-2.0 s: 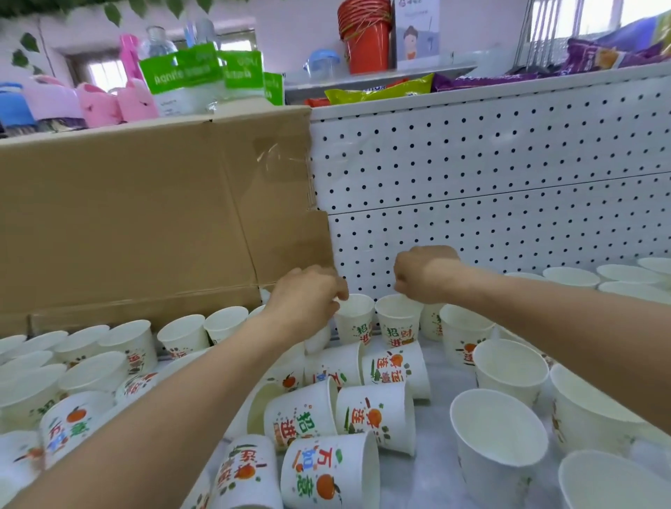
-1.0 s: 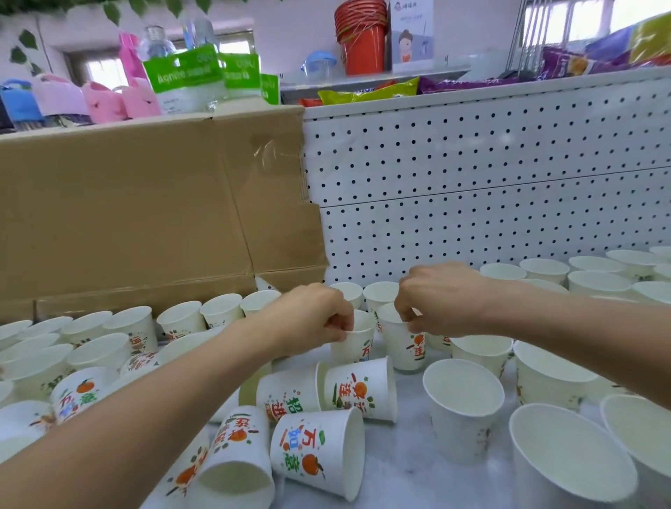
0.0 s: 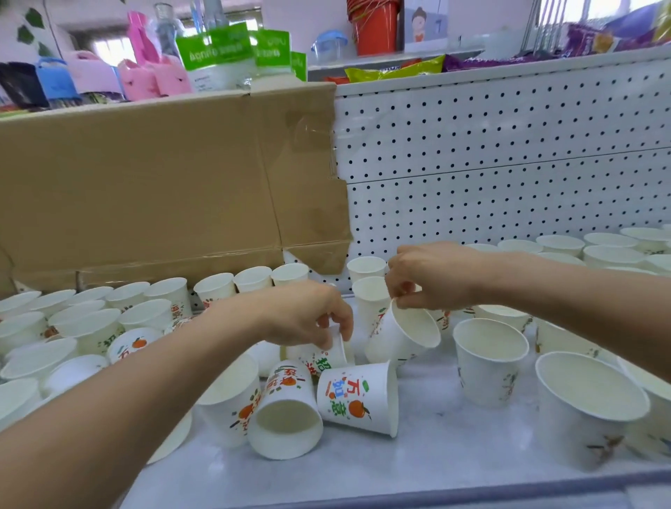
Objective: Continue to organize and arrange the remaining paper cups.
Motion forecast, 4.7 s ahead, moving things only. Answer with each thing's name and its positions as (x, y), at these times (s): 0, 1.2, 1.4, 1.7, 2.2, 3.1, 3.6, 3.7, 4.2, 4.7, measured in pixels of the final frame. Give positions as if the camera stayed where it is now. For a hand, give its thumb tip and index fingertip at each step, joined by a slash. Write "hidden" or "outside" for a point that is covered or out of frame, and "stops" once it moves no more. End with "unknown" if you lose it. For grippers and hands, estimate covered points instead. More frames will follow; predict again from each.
white printed paper cup: (320, 355) (377, 338) stops
white printed paper cup: (402, 334) (417, 344) stops
white printed paper cup: (359, 397) (359, 397) (359, 397) (383, 390) (469, 392) (487, 413) stops
white printed paper cup: (285, 409) (285, 409) (285, 409) (278, 395) (366, 408) (409, 416) stops
white printed paper cup: hidden hidden hidden hidden hidden (284, 318) (284, 318) (285, 317) (257, 325) (259, 321)
white printed paper cup: hidden hidden (319, 303) (319, 303) (319, 303) (319, 303) (319, 303) (319, 303) (294, 307) (305, 294)
left hand: (334, 339)/(348, 339) (352, 323)/(365, 309) (308, 396)/(327, 368) (296, 364)/(299, 364) (392, 365)/(396, 358) (284, 362)/(285, 324) (258, 311)/(276, 303) (265, 313)/(278, 310) (244, 309)/(256, 309) (247, 311)/(260, 307)
right hand: (396, 299)/(399, 300) (404, 341)/(397, 327) (400, 380)/(362, 355) (393, 355)/(382, 358) (459, 342)/(451, 330) (395, 344)/(407, 345) (314, 278)/(285, 288) (308, 284)/(280, 294) (309, 301)/(290, 307) (317, 287)/(327, 288)

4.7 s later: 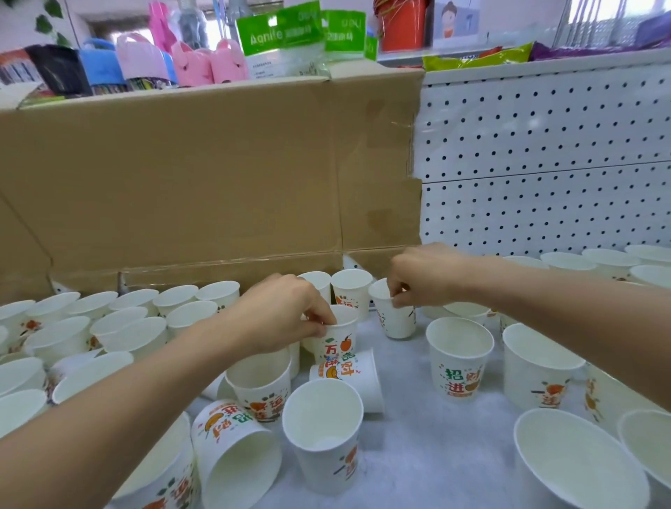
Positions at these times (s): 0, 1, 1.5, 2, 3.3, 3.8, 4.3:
white printed paper cup: (334, 336) (374, 324) (388, 330) (403, 329) hidden hidden hidden
white printed paper cup: (395, 309) (394, 289) (394, 289) (394, 289) hidden hidden hidden
white printed paper cup: (351, 378) (351, 378) (351, 378) (351, 378) (333, 373) (376, 388) (388, 383)
white printed paper cup: hidden (312, 327) (321, 335) (333, 325) (346, 317) stops
white printed paper cup: (260, 385) (260, 385) (260, 385) (260, 385) (266, 385) (336, 353) (327, 359)
left hand: (326, 326)/(338, 321) (324, 284)/(332, 276) (304, 326)/(308, 328) (339, 292)/(345, 295) (262, 390)/(266, 381) (322, 363)/(330, 362) (313, 367)/(320, 349)
right hand: (395, 298)/(406, 299) (384, 310)/(360, 305) (393, 327)/(399, 329) (408, 322)/(408, 326) (355, 345)/(338, 318) (382, 343)/(345, 329) (399, 367)/(377, 352)

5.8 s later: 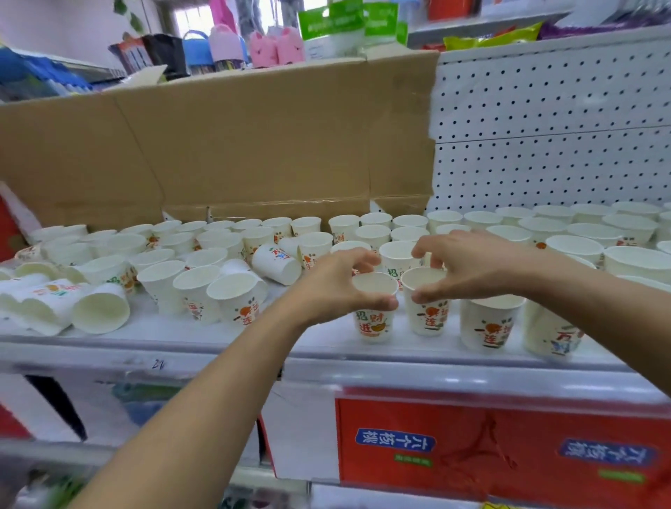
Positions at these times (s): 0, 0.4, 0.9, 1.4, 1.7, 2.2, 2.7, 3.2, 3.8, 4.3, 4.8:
white printed paper cup: (237, 301) (237, 301) (247, 298) (310, 311) (314, 307) stops
white printed paper cup: (199, 294) (199, 294) (209, 299) (253, 305) stops
white printed paper cup: (315, 252) (315, 252) (315, 252) (315, 252) (315, 252) (315, 254) (333, 252) (339, 255) stops
white printed paper cup: (277, 263) (277, 263) (277, 263) (277, 263) (277, 263) (281, 242) (291, 243) (256, 253) (257, 255) (258, 252) (240, 255)
white printed paper cup: hidden hidden hidden hidden (288, 271) (288, 271) (288, 271) (297, 248) (305, 247) (299, 243) hidden
left hand: (400, 303)/(382, 257) (256, 297)/(249, 263) (197, 300)/(207, 290) (246, 311)/(263, 288) (235, 231)/(247, 225) (279, 248)/(262, 238) (288, 246)/(275, 234) (254, 245)/(262, 240) (254, 247)/(261, 246) (257, 249)/(263, 247) (211, 242)/(212, 239)
right hand: (407, 294)/(410, 252) (322, 285)/(316, 258) (238, 296)/(246, 298) (271, 304)/(292, 296) (282, 251)/(291, 250) (306, 250)/(310, 242) (330, 245)/(334, 242) (308, 241)/(296, 233) (307, 220)/(304, 225) (294, 240)/(298, 237) (215, 251)/(222, 249)

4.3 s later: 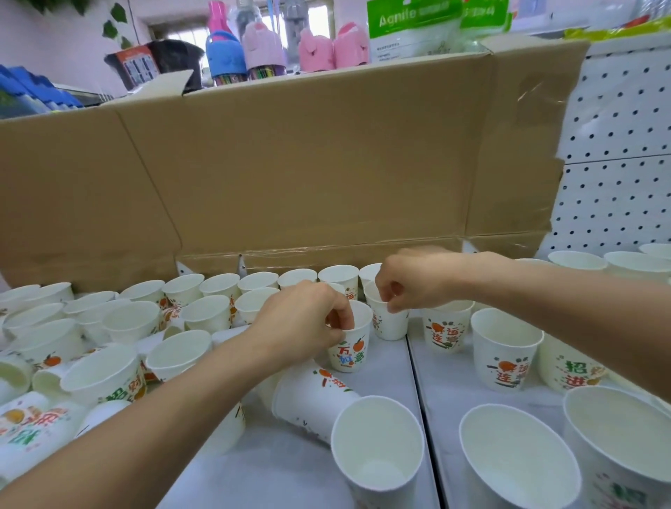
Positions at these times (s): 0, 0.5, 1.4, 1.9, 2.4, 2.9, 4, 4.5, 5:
white printed paper cup: (349, 337) (339, 356) hidden hidden hidden hidden hidden hidden hidden
white printed paper cup: (311, 399) (311, 399) (323, 399) (436, 348) (456, 372) (454, 376) hidden hidden hidden
white printed paper cup: hidden (265, 375) (265, 358) (369, 359) (388, 362) (391, 366) hidden hidden hidden
white printed paper cup: (223, 425) (223, 425) (223, 425) (223, 425) (223, 425) (223, 425) (187, 429) (270, 470) (281, 467)
white printed paper cup: (103, 417) (103, 417) (103, 417) (103, 417) (103, 417) (103, 417) (75, 467) (211, 461) (202, 469)
left hand: (341, 329)/(350, 326) (283, 331)/(279, 322) (265, 341)/(269, 341) (361, 342)/(366, 344) (371, 356)/(382, 358) (378, 359)/(385, 358) (63, 429)/(73, 434) (195, 404)/(220, 406) (220, 410)/(241, 400)
right hand: (386, 308)/(392, 304) (299, 353)/(302, 343) (293, 411)/(297, 356) (433, 344)/(457, 347) (476, 364)/(468, 378) (465, 379)/(466, 375) (189, 406)/(189, 405) (280, 462)/(252, 484) (206, 498)/(234, 391)

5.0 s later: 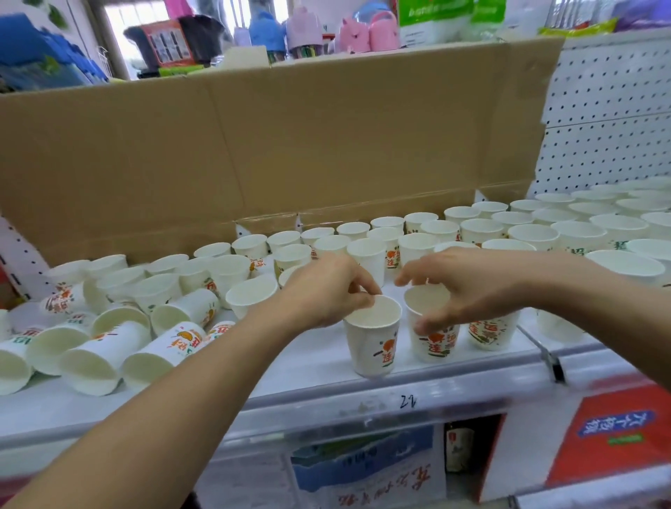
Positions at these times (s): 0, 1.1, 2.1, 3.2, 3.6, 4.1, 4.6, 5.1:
white printed paper cup: (432, 320) (443, 331) stops
white printed paper cup: (253, 297) (292, 287) (363, 279) (366, 282) (366, 282) (366, 282) (366, 282) hidden
white printed paper cup: hidden (334, 257) (415, 245) (387, 264) (387, 264) (387, 264) (387, 264) hidden
white printed paper cup: hidden (253, 321) (253, 321) (254, 311) (244, 315) (253, 312) (289, 297) (289, 297)
white printed paper cup: hidden hidden hidden (276, 290) (278, 298) (310, 277) (329, 288) hidden
white printed paper cup: (165, 355) (165, 355) (165, 355) (165, 355) (165, 355) (165, 355) (165, 355) (220, 365)
left hand: (375, 297)/(382, 292) (283, 289)/(284, 287) (366, 275)/(357, 257) (265, 304)/(246, 286) (252, 312)/(235, 278) (262, 311)/(244, 272) (271, 294)/(243, 254) (193, 373)/(192, 352)
right hand: (408, 330)/(386, 281) (328, 256)/(318, 261) (404, 275)/(412, 273) (278, 309)/(261, 282) (290, 310)/(262, 272) (300, 247)/(297, 259) (311, 250)/(290, 259) (234, 372)/(176, 344)

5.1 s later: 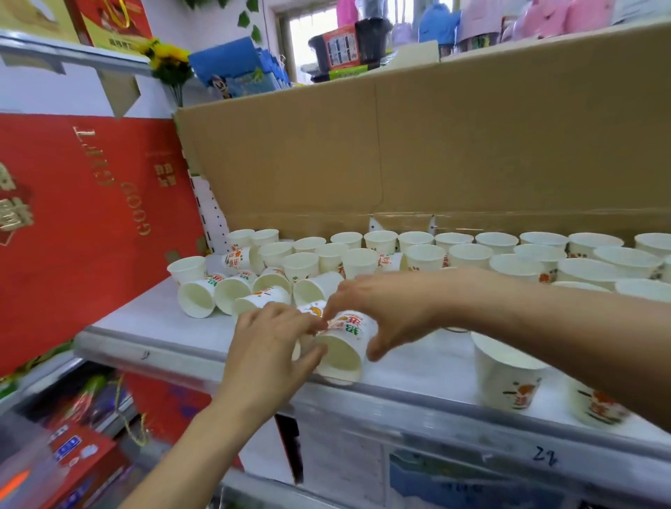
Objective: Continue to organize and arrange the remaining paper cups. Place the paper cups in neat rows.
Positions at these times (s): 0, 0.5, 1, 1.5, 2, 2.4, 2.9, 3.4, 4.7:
white printed paper cup: (344, 344) (366, 318) (413, 346) (435, 342) stops
white printed paper cup: (311, 315) (309, 311) (309, 324) (323, 328) (350, 329) stops
white printed paper cup: (360, 263) (360, 263) (360, 263) (360, 263) (361, 268) (362, 272) (358, 275) (352, 275) (348, 267)
white printed paper cup: (390, 263) (390, 263) (390, 263) (390, 263) (390, 263) (390, 263) (391, 269) (386, 278) (385, 264)
left hand: (328, 344)/(327, 326) (339, 289)/(335, 275) (316, 334)/(284, 306) (304, 299)/(316, 298) (363, 282)/(387, 268) (366, 256)/(373, 237) (352, 269)/(339, 268) (344, 274)/(340, 276) (325, 259)/(350, 257)
right hand: (361, 355)/(317, 316) (367, 346)/(350, 276) (382, 353)/(382, 296) (367, 320)/(368, 286) (406, 233)/(404, 233) (426, 234)/(416, 234) (403, 271)/(380, 252) (385, 261)/(378, 252) (376, 259)/(385, 262)

